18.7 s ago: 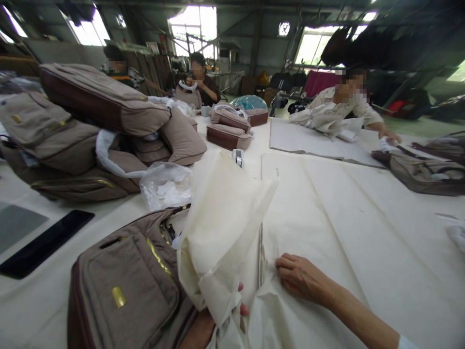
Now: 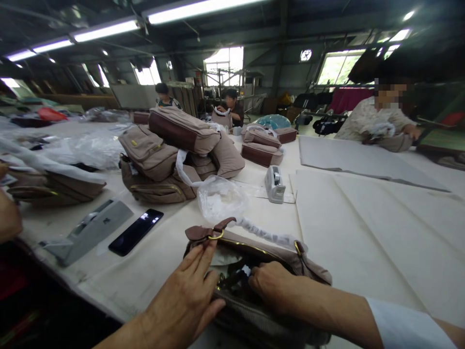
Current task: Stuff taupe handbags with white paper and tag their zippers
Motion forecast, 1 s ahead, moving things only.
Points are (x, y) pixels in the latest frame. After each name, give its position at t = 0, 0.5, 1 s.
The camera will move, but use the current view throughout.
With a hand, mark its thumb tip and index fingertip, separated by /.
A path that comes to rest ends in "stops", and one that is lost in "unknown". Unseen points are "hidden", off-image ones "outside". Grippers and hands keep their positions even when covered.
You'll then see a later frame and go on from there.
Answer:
taupe handbag with brown trim: (254, 286) (239, 276) hidden
left hand: (222, 298)/(215, 284) (234, 279)/(240, 284) unknown
right hand: (267, 302)/(260, 293) (244, 288)/(245, 290) (305, 268)/(298, 258)

